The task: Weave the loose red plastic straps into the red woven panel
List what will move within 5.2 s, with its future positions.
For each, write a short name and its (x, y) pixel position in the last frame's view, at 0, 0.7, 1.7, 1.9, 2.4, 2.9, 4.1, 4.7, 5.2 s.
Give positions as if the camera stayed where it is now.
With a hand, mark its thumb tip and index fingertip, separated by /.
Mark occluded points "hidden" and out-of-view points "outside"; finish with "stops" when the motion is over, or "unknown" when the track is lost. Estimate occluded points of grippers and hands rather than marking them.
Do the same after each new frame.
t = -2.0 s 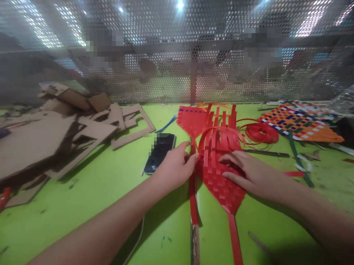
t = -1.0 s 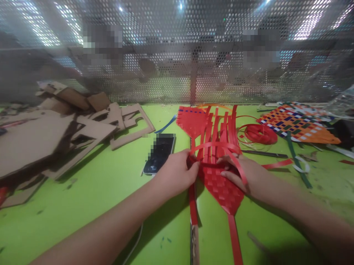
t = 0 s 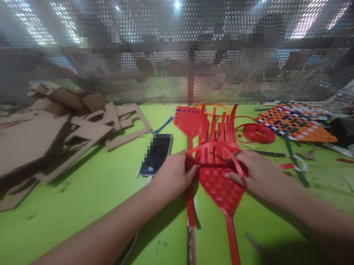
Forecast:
loose red plastic strap: (215, 144) (214, 149) (209, 140) (208, 141) (209, 141) (206, 143) (208, 151) stops
left hand: (199, 166)/(194, 167) (197, 166)/(194, 167) (219, 193)/(219, 174) (220, 192)/(219, 174) (220, 192)/(203, 175) (219, 193)/(205, 168) (221, 193)/(210, 170) stops
right hand: (226, 172)/(232, 171) (228, 172)/(227, 170) (226, 173)/(225, 170) (227, 172)/(226, 172) (226, 172)/(226, 171) (227, 172)/(223, 169) (260, 162)/(257, 156) (244, 164)/(245, 168) (245, 162)/(247, 167)

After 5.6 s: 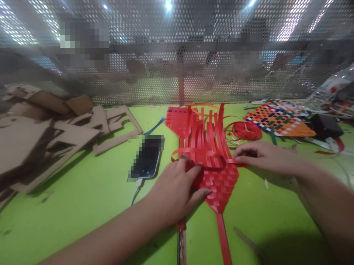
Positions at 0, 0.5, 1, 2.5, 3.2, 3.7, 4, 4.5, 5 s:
right hand: (232, 159)/(236, 165) (230, 160)/(231, 162) (227, 160)/(227, 163) (227, 160)/(227, 152) (224, 163)/(222, 152) (227, 163)/(226, 159) (226, 158)/(226, 158) (224, 161)/(218, 153) (224, 159)/(217, 151)

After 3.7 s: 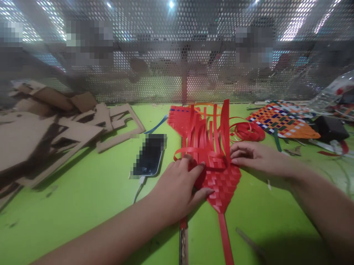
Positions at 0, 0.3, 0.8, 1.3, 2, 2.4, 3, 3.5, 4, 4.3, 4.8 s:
left hand: (214, 189)/(203, 171) (214, 189)/(203, 171) (216, 190)/(202, 167) (215, 190)/(201, 168) (216, 189)/(201, 169) (215, 189)/(203, 164) (215, 190)/(202, 165) (215, 189)/(207, 166) stops
right hand: (230, 164)/(228, 159) (229, 158)/(228, 158) (226, 161)/(220, 153) (226, 159)/(219, 151) (228, 162)/(217, 150) (226, 163)/(215, 151) (225, 163)/(215, 147) (226, 162)/(218, 150) (234, 165)/(234, 167) (231, 164)/(232, 163) (232, 163)/(233, 164)

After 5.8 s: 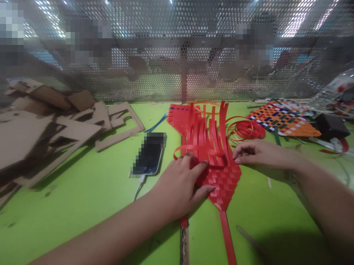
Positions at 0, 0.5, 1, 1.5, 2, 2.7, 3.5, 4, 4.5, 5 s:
right hand: (233, 162)/(234, 162) (235, 164)/(235, 162) (238, 167)/(242, 160) (238, 165)/(244, 159) (238, 164)/(244, 158) (240, 165)/(244, 160) (240, 166)/(242, 160) (241, 166)/(242, 159) (239, 167)/(242, 156) (239, 161)/(242, 157)

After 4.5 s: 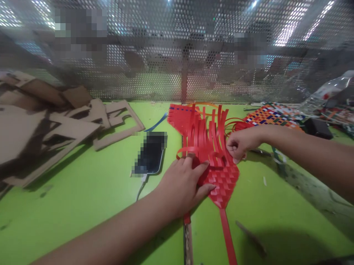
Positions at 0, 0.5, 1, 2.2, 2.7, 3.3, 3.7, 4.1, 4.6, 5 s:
slim dark craft knife: (260, 151) (260, 151) hidden (260, 147) (260, 134) (257, 139) (252, 139) (254, 141) (250, 143) (250, 144)
right hand: (237, 166)/(240, 156) (237, 161)/(240, 157) (238, 159)/(242, 160) (259, 159)/(254, 157) (245, 128)/(247, 149) (239, 136)/(246, 156) (233, 142)/(243, 160) (243, 134)/(241, 141) (238, 134)/(246, 156) (233, 140)/(245, 160)

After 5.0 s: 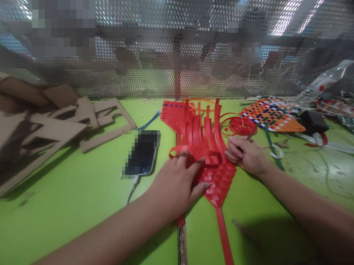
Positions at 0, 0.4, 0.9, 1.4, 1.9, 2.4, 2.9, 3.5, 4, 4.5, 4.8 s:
red woven panel: (215, 172) (214, 171) (215, 171) (215, 172) (214, 172) (212, 171) (207, 172) (215, 171) (218, 173) stops
loose red plastic strap: (195, 149) (195, 148) (195, 149) (195, 149) (195, 149) (198, 149) (189, 147) (199, 145) (205, 151) (208, 154) (208, 155)
slim dark craft knife: (244, 139) (251, 135) (250, 139) (262, 135) (255, 136) (253, 142) hidden hidden hidden hidden hidden
left hand: (211, 183)/(202, 161) (211, 183)/(202, 162) (211, 183)/(202, 161) (211, 183)/(202, 160) (211, 183)/(203, 160) (192, 162)/(184, 176) (175, 140)/(176, 148) (184, 150)/(188, 151) (194, 160)/(196, 162) (191, 161)/(196, 158) (191, 164)/(199, 158)
right hand: (228, 136)/(241, 156) (236, 129)/(248, 150) (229, 137)/(241, 157) (240, 132)/(251, 154) (237, 133)/(242, 151) (251, 144)/(252, 144) (197, 156)/(194, 149) (211, 145)/(202, 146) (219, 150)/(216, 150) (226, 148)/(229, 148) (226, 148)/(230, 150)

